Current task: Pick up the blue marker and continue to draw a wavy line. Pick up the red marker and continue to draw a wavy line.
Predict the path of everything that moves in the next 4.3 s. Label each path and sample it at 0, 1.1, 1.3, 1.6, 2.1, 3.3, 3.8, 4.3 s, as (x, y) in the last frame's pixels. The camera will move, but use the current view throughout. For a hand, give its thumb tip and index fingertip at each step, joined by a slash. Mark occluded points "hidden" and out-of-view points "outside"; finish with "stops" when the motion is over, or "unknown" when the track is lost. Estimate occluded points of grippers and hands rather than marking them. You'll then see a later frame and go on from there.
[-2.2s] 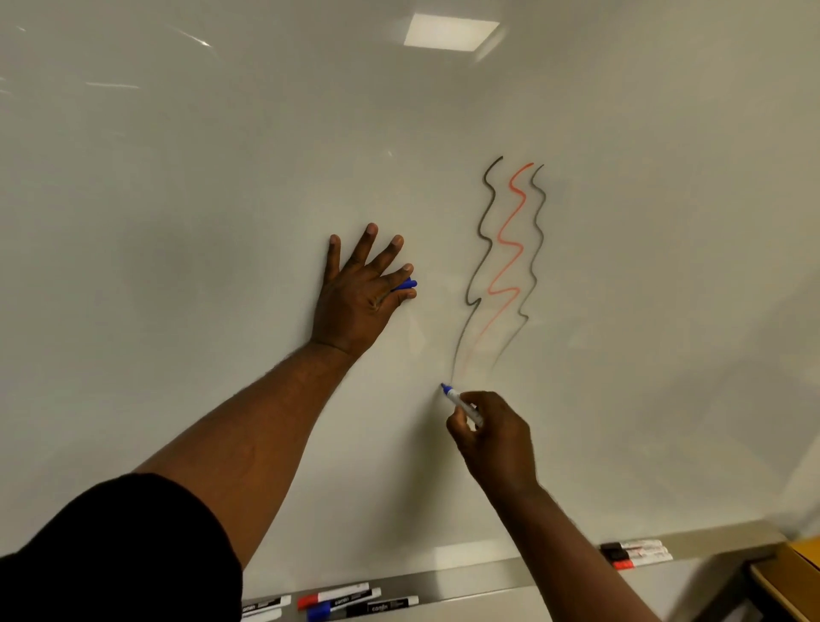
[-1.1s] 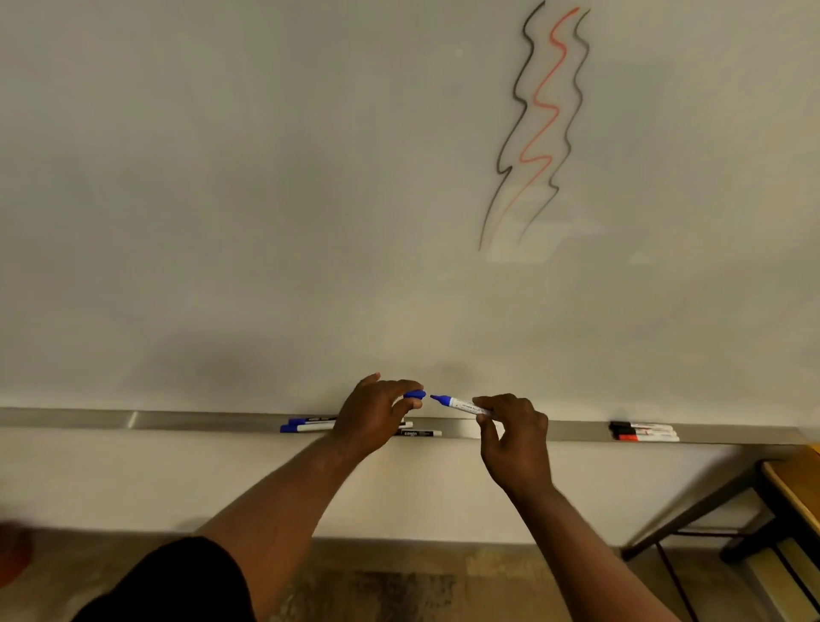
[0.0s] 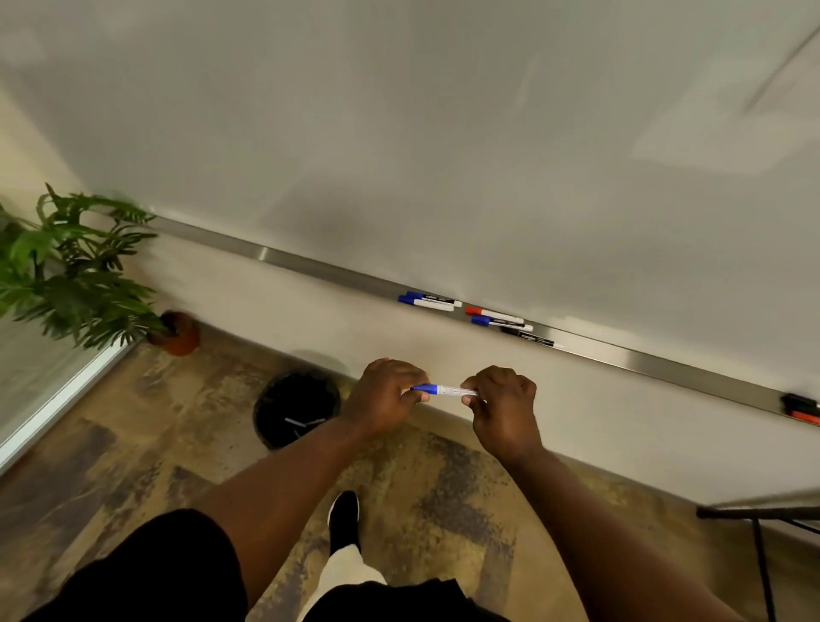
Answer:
blue marker with white barrel: (447, 391) (250, 334) (245, 336) hidden hidden hidden hidden hidden
blue marker cap: (425, 389) (234, 334) (227, 342) hidden hidden hidden hidden hidden
left hand: (428, 391)/(428, 384) (230, 332)/(235, 327) (220, 332)/(218, 314) (222, 318)/(219, 306) (279, 326)/(276, 300) (519, 362)/(509, 326) (521, 352)/(521, 326) (526, 344)/(526, 323)
right hand: (471, 399)/(464, 391) (266, 330)/(265, 327) (264, 321)/(265, 313) (268, 318)/(279, 304) (311, 330)/(330, 308) (534, 370)/(547, 347) (546, 351)/(544, 331) (554, 351)/(544, 340)

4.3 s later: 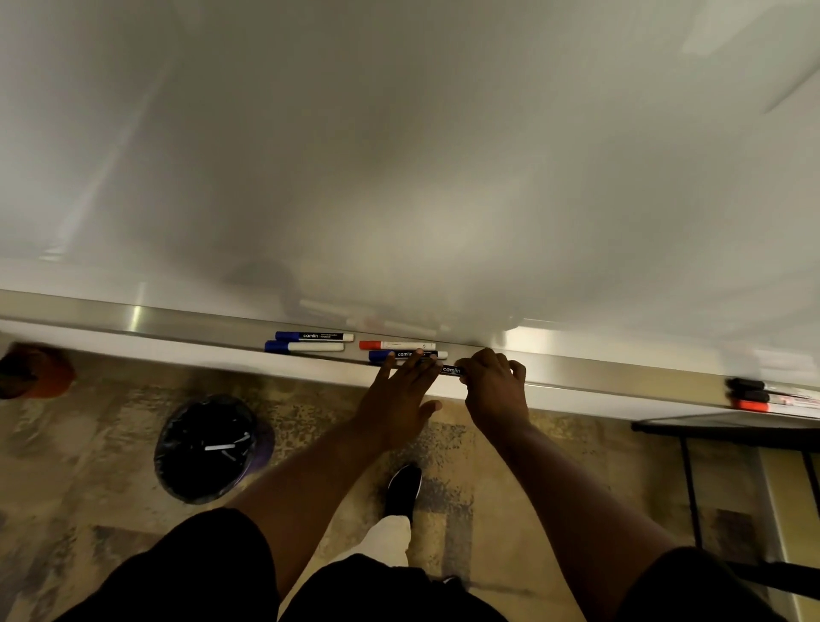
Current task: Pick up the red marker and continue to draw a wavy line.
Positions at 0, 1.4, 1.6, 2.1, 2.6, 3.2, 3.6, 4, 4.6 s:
black marker: (450, 371) (561, 468) (562, 462) (627, 415) hidden hidden hidden hidden outside
black marker cap: hidden hidden (525, 485) (525, 404) hidden hidden hidden hidden hidden
left hand: (438, 398)/(436, 359) (550, 499)/(550, 482) (541, 499)/(533, 488) (539, 419)/(531, 392) unknown
right hand: (476, 386)/(463, 370) (566, 509)/(570, 489) (556, 496)/(573, 486) (645, 468)/(657, 457) unknown

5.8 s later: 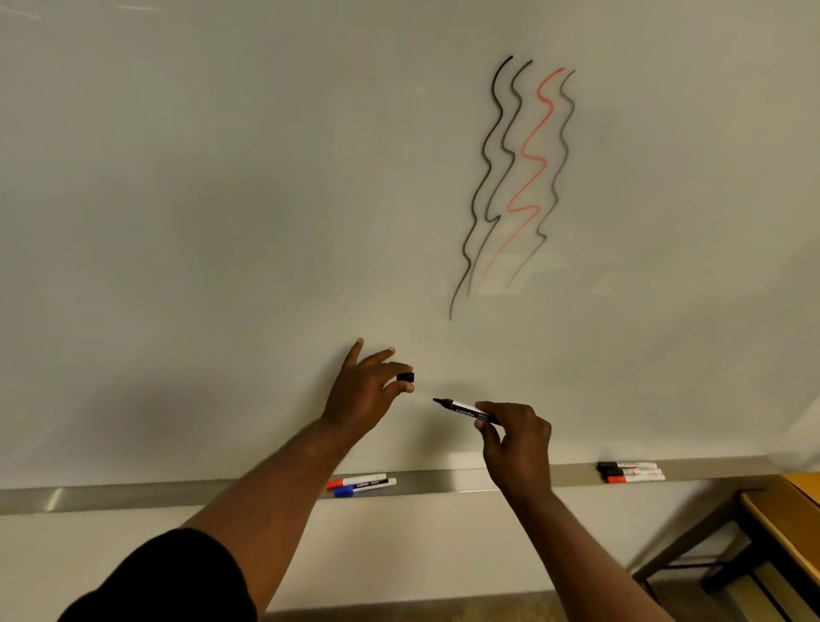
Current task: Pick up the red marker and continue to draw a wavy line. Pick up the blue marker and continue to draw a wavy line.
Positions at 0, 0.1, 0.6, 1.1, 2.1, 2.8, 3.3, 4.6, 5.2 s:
black marker: (466, 410) (460, 419) (445, 432) (451, 443) (541, 465) (563, 482) (572, 485) stops
black marker cap: (405, 377) (404, 395) (414, 426) hidden hidden hidden hidden hidden hidden
left hand: (408, 384)/(408, 370) (408, 399)/(408, 384) (418, 432)/(420, 422) (425, 445)/(427, 437) (536, 464)/(524, 457) (547, 442)/(553, 470) (558, 447)/(557, 484) (523, 468)/(486, 453) (399, 490)/(383, 465)
right hand: (480, 426)/(476, 409) (474, 434)/(471, 418) (460, 444)/(458, 427) (467, 456)/(460, 439) (576, 464)/(576, 445) (614, 455)/(604, 460) (613, 443)/(600, 455) (531, 468)/(528, 450) (417, 484)/(425, 466)

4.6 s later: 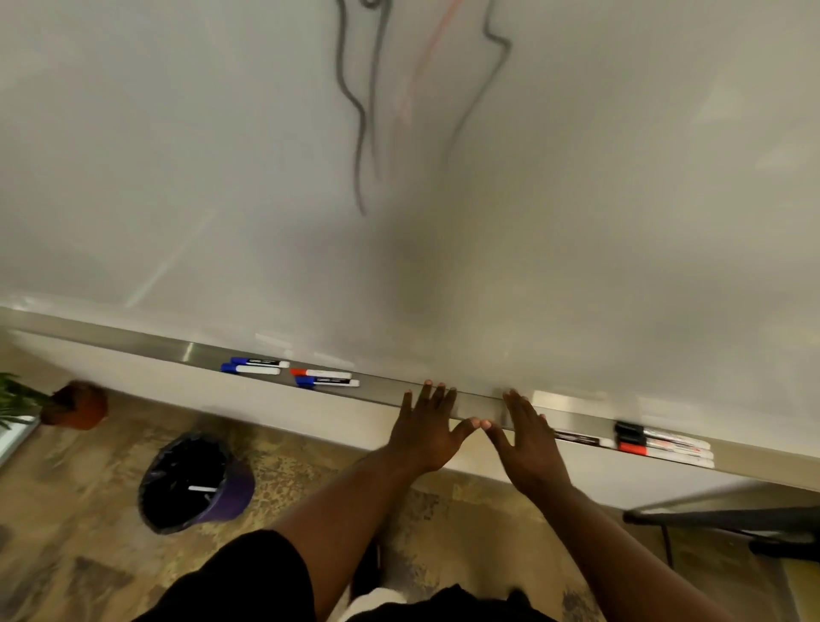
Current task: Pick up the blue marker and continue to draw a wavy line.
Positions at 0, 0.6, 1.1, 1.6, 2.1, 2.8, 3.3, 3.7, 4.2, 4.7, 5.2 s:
blue marker with black label: (327, 381) (327, 381) (325, 386) (332, 391) (361, 415) (390, 528) (394, 492) (401, 365) outside outside outside
blue marker cap: hidden hidden hidden hidden hidden hidden (343, 481) (261, 272) outside outside outside
left hand: (472, 419)/(447, 384) (336, 400)/(334, 369) (304, 396)/(308, 371) (305, 391)/(315, 375) (342, 418)/(349, 406) (369, 535)/(373, 521) (351, 489)/(353, 486) (263, 284)/(275, 262) outside outside outside
right hand: (483, 421)/(504, 391) (351, 401)/(379, 379) (338, 401)/(343, 381) (346, 397)/(347, 388) (346, 417)/(362, 415) (374, 537)/(386, 532) (366, 492)/(390, 499) (401, 392)/(400, 378) outside unknown

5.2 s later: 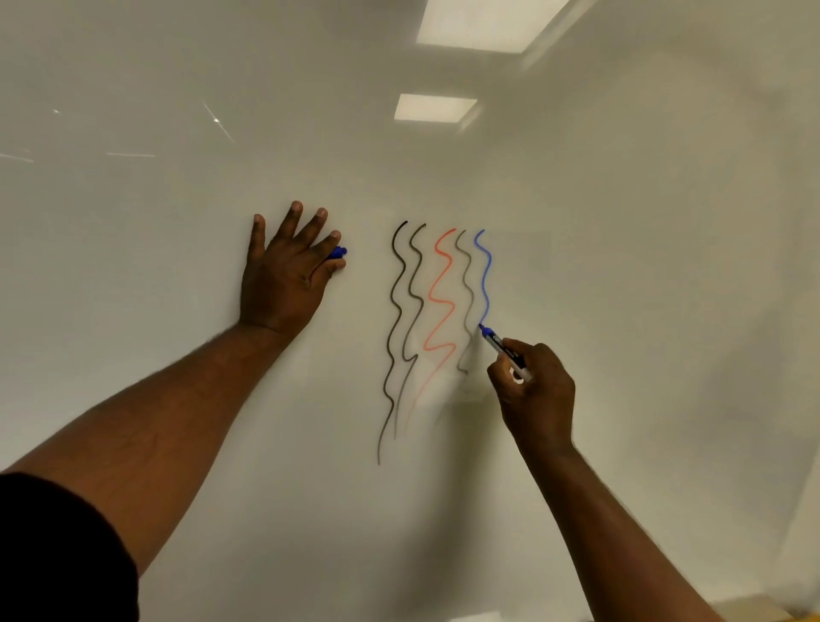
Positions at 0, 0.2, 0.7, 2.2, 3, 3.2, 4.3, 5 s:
blue marker with black label: (505, 353) (509, 388) (475, 504) outside outside outside outside outside
blue marker cap: (337, 253) (337, 276) (331, 348) hidden hidden hidden hidden hidden
left hand: (333, 262)/(329, 234) (334, 286)/(330, 259) (330, 356)/(329, 332) outside outside outside outside (518, 609)/outside
right hand: (508, 366)/(503, 351) (506, 405)/(502, 389) (476, 518)/(470, 505) outside outside outside outside/(569, 611) (588, 598)/(576, 609)

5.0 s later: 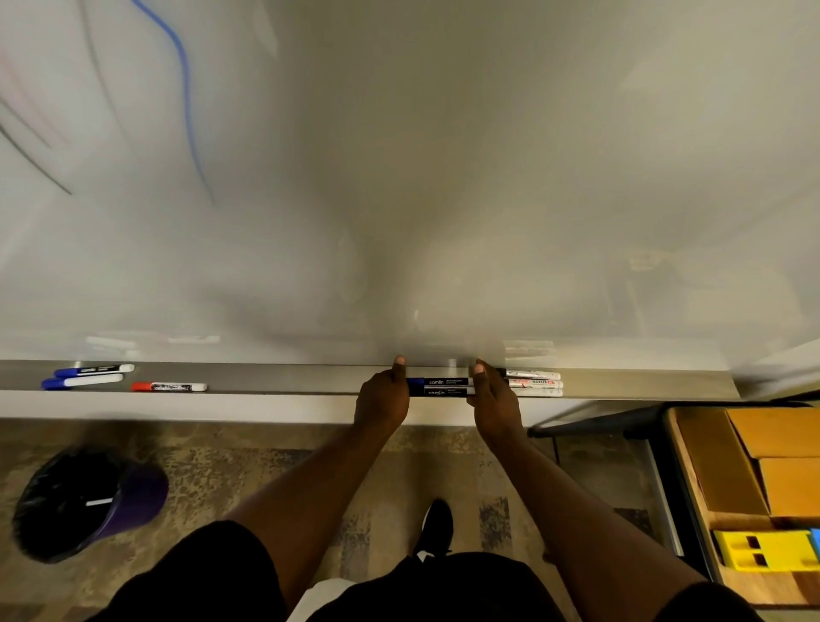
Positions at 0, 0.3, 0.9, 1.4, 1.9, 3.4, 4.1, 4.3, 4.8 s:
red marker: (169, 386) (169, 386) (169, 386) (169, 386) (169, 386) (214, 442) outside outside hidden
red marker cap: hidden hidden hidden hidden hidden (173, 454) outside hidden hidden
left hand: (398, 357)/(404, 392) (399, 355)/(404, 392) (360, 390)/(343, 369) (209, 412)/(206, 382) (132, 402)/(139, 370) (177, 458)/(174, 461) outside unknown
right hand: (478, 364)/(466, 366) (477, 365)/(465, 368) (388, 394)/(403, 373) (245, 402)/(274, 379) (166, 402)/(183, 374) (181, 453)/(208, 456) outside unknown

